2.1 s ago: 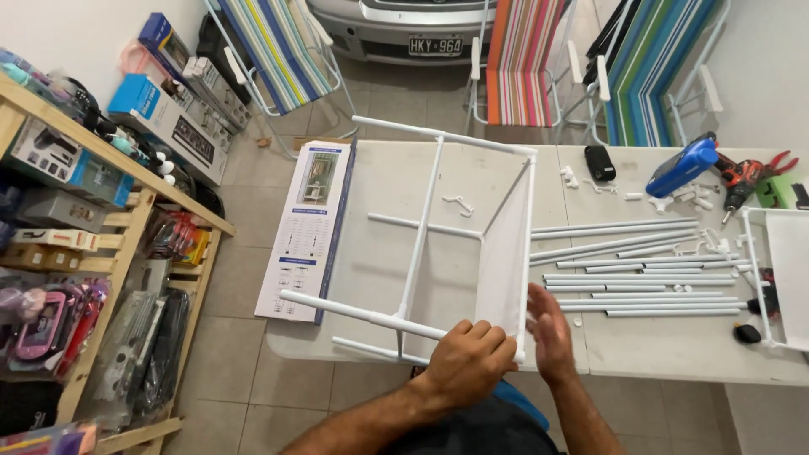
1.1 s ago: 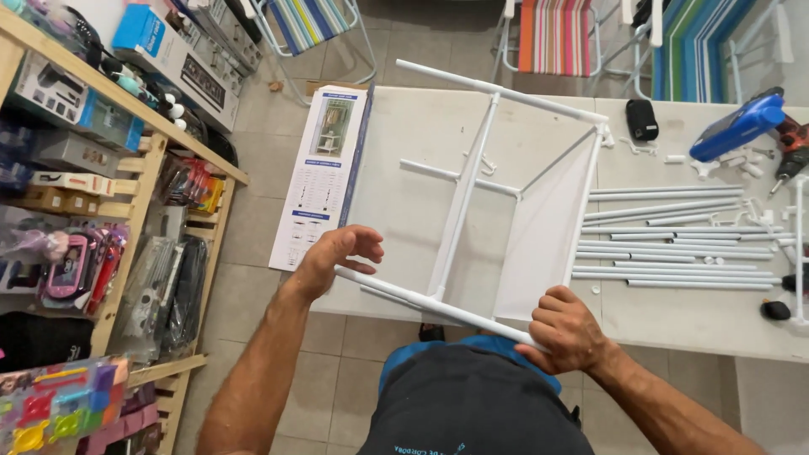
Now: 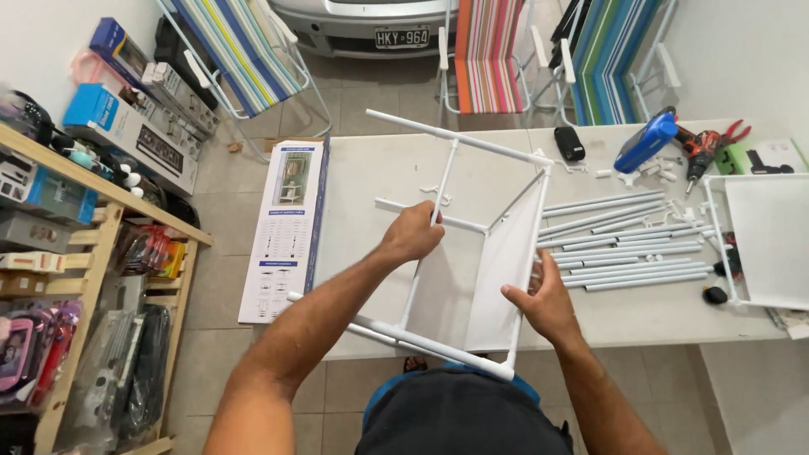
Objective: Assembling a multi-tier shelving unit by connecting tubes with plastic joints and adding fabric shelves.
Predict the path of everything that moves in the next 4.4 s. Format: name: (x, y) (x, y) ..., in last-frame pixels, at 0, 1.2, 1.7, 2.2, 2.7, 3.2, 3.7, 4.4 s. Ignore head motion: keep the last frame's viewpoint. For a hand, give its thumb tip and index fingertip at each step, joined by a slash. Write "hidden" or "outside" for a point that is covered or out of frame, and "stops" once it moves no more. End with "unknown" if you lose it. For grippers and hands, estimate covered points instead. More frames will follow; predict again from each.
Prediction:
white tube shelf frame with two fabric shelves: (449, 246) (432, 237) (435, 235) (430, 242) (457, 238) (434, 225) (431, 230) (437, 242)
left hand: (438, 231)/(435, 226) (285, 272)/(323, 267) (326, 277)/(352, 287) (375, 276)/(361, 279) (408, 256)/(410, 248) (270, 208)/(289, 208) (324, 303)/(350, 292) (342, 308)/(364, 311)
right hand: (504, 293)/(537, 251) (485, 348)/(504, 341) (478, 340)/(510, 341) (464, 367)/(486, 349) (527, 200)/(573, 149) (496, 231)/(511, 218) (497, 330)/(505, 339) (498, 352)/(487, 344)

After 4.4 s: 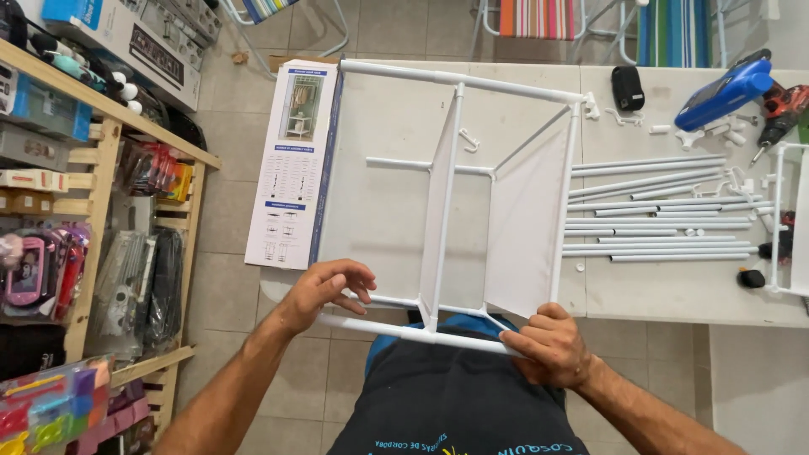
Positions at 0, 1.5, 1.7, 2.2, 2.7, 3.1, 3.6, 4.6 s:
white tube shelf frame with two fabric shelves: (461, 215) (432, 202) (434, 219) (442, 235) (447, 220) (419, 195) (460, 170) (443, 182)
left hand: (347, 282)/(372, 282) (385, 291)/(397, 290) (259, 305)/(314, 292) (316, 319)/(349, 315) (361, 321)/(353, 299) (418, 294)/(392, 294) (324, 240)/(335, 259) (313, 272)/(316, 267)
right hand: (514, 344)/(503, 334) (540, 258)/(547, 258) (535, 304)/(541, 308) (515, 349)/(538, 355) (517, 330)/(542, 346) (540, 311)/(589, 263) (585, 272)/(583, 249) (554, 320)/(562, 295)

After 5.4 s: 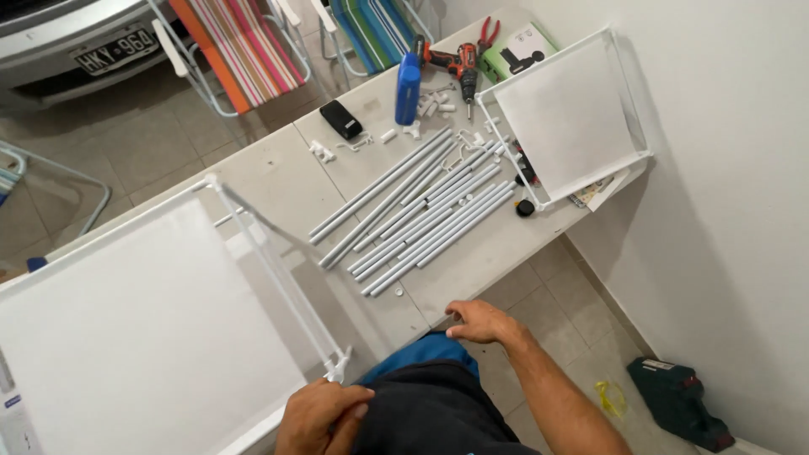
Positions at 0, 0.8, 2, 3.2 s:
short white tubes: (404, 220) (404, 220) (470, 152) (424, 167)
left hand: (364, 403)/(372, 393) (392, 312)/(398, 308) (401, 315)/(407, 308) (415, 305)/(416, 300)
right hand: (448, 331)/(447, 310) (440, 190)/(438, 194) (472, 165)/(467, 164) (417, 183)/(411, 184)

